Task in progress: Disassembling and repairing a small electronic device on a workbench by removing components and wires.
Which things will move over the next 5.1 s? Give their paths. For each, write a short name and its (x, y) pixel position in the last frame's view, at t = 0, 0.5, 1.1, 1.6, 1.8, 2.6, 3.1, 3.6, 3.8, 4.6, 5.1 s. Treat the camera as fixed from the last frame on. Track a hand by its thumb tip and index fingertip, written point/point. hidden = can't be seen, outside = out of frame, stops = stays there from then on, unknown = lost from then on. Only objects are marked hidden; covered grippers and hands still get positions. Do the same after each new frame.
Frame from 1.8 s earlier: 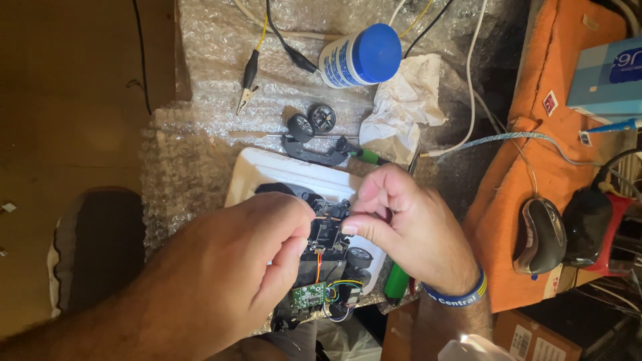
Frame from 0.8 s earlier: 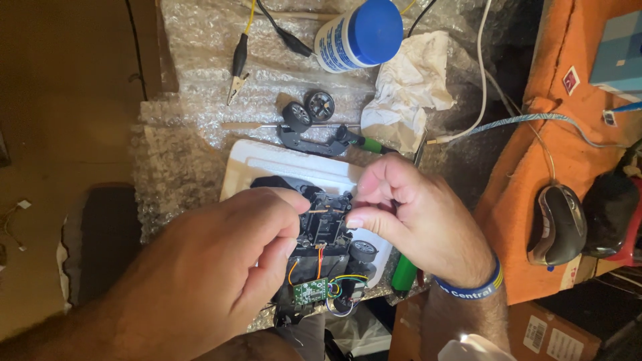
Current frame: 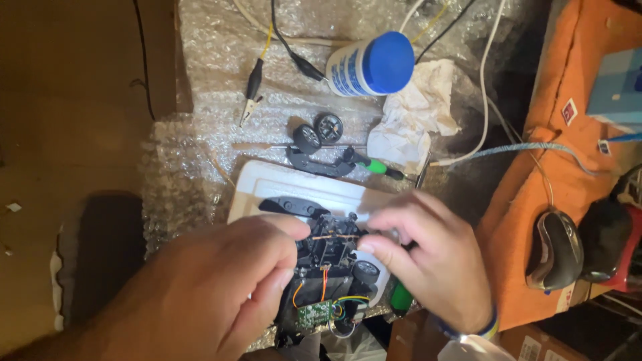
small wire spring: hidden hidden hidden hidden hidden (301, 274) (227, 316) hidden hidden hidden hidden
left hand: (279, 267)/(273, 278) (276, 279)/(271, 284) (271, 278)/(255, 299) (275, 261)/(267, 300) (271, 263)/(264, 303) (282, 274)/(283, 274) (200, 315)/(210, 324) (11, 316)/(13, 318) (55, 304)/(62, 304) (303, 224)/(261, 247) (334, 200)/(318, 227)
right hand: (360, 243)/(371, 226) (355, 246)/(358, 236) (349, 245)/(356, 234) (352, 243)/(361, 236) (352, 242)/(360, 232) (356, 246)/(364, 229) (423, 325)/(435, 313) outside (307, 343)/(308, 341) (274, 310)/(293, 284) (253, 342)/(263, 320)

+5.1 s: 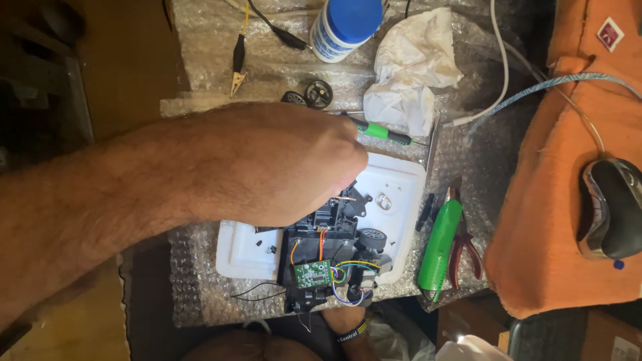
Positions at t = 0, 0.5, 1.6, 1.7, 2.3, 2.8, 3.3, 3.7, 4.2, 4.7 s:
black toy car chassis with circuit board: (323, 245) (323, 245) (323, 245) (323, 245) (323, 245) (314, 249) (316, 268) (325, 293) (331, 300) (341, 315)
thin copper rod: (342, 199) (342, 199) (375, 223) (386, 250) (336, 337) (337, 332) (322, 343) (311, 344) (318, 341) hidden
small wire spring: hidden hidden hidden hidden (281, 189) (300, 195) (307, 236) (313, 278) (326, 307) (341, 343)
left hand: (317, 165)/(302, 192) (237, 233)/(224, 254) (214, 278)/(228, 268) (219, 290)/(228, 286) (268, 186)/(273, 181) (287, 194)/(293, 190) (299, 232)/(305, 231) (292, 271)/(304, 276) (302, 307)/(312, 306) (317, 341)/(342, 323)
right hand: (299, 340)/(308, 319) outside (385, 240)/(388, 241) (398, 275)/(400, 272) outside/(333, 356) (332, 355)/(331, 346) outside/(323, 357) outside outside/(314, 359) (437, 315)/(434, 313)

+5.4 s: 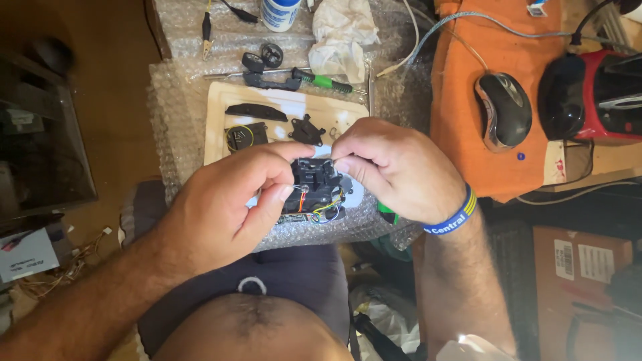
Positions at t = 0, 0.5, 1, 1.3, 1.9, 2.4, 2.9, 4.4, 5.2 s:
black toy car chassis with circuit board: (311, 191) (306, 189) (301, 191) (300, 193) (299, 198) (306, 194) (309, 192) (314, 179) (315, 177)
small wire spring: (300, 189) (299, 172) (297, 173) (300, 173) (301, 182) (303, 183) hidden hidden hidden
left hand: (283, 183)/(283, 188) (280, 168)/(282, 171) (280, 169)/(279, 172) (283, 168)/(281, 168) (285, 179)/(288, 179) (286, 185)/(290, 177) (279, 181)/(295, 169) (275, 185)/(289, 179) (276, 186)/(293, 184)
right hand: (337, 163)/(335, 164) (336, 164)/(328, 163) (327, 187)/(340, 170) (308, 187)/(322, 166) (308, 188)/(310, 183) (313, 186)/(317, 190) (330, 207)/(329, 211) (319, 206)/(310, 218) (323, 204)/(313, 216)

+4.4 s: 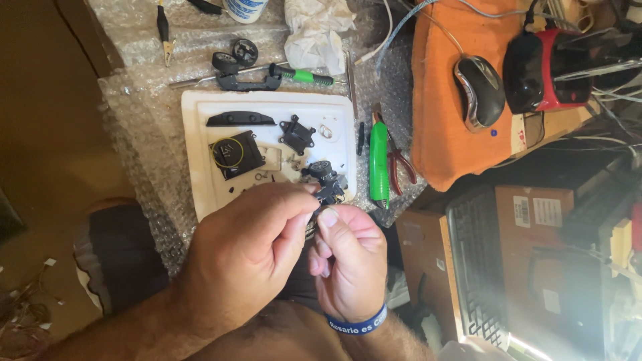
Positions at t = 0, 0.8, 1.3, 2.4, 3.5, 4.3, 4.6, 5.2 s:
black toy car chassis with circuit board: (325, 191) (324, 186) (325, 185) (323, 189) (319, 199) (323, 193) (311, 193) (294, 183)
left hand: (297, 210)/(311, 200) (299, 210)/(316, 205) (304, 207)/(315, 201) (294, 214)/(310, 215) (312, 228)/(315, 194) (309, 211)/(309, 190) (296, 195)/(298, 176) (289, 170)/(288, 151)
right hand: (328, 213)/(321, 227) (333, 212)/(324, 224) (334, 211)/(324, 225) (326, 219)/(316, 229) (334, 216)/(327, 233) (334, 217)/(310, 219) (324, 207)/(340, 199) (304, 181)/(313, 170)

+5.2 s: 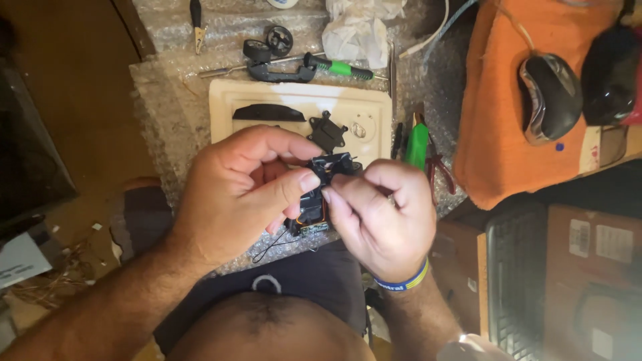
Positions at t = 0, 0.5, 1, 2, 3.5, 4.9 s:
black toy car chassis with circuit board: (319, 193) (323, 195) (326, 197) (336, 193) (326, 194) (327, 194)
metal tweezers: (393, 80) (393, 80) (393, 80) (393, 80) (393, 80) (373, 214)
left hand: (315, 178)/(316, 157) (324, 191)/(322, 169) (324, 186)/(326, 165) (309, 188)/(311, 159) (308, 183)/(309, 163) (317, 185)/(316, 167)
right hand: (331, 190)/(341, 179) (337, 188)/(343, 182) (338, 188)/(345, 186) (416, 181)/(424, 163) (414, 103)/(414, 91) (383, 222)/(386, 207)

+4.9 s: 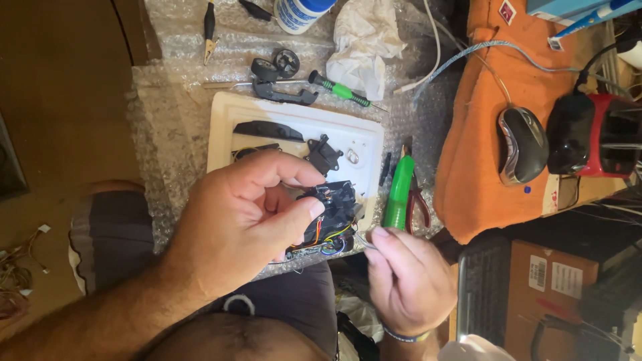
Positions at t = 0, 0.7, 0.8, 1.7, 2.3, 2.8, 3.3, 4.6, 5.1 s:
metal tweezers: (364, 241) (343, 220) stops
right hand: (373, 249)/(377, 234) (354, 229)/(361, 220) (355, 229)/(361, 219) (355, 232)/(357, 221) (356, 233)/(358, 222) (355, 231)/(359, 223) (356, 231)/(358, 219) (354, 232)/(357, 219) (353, 235)/(356, 219)

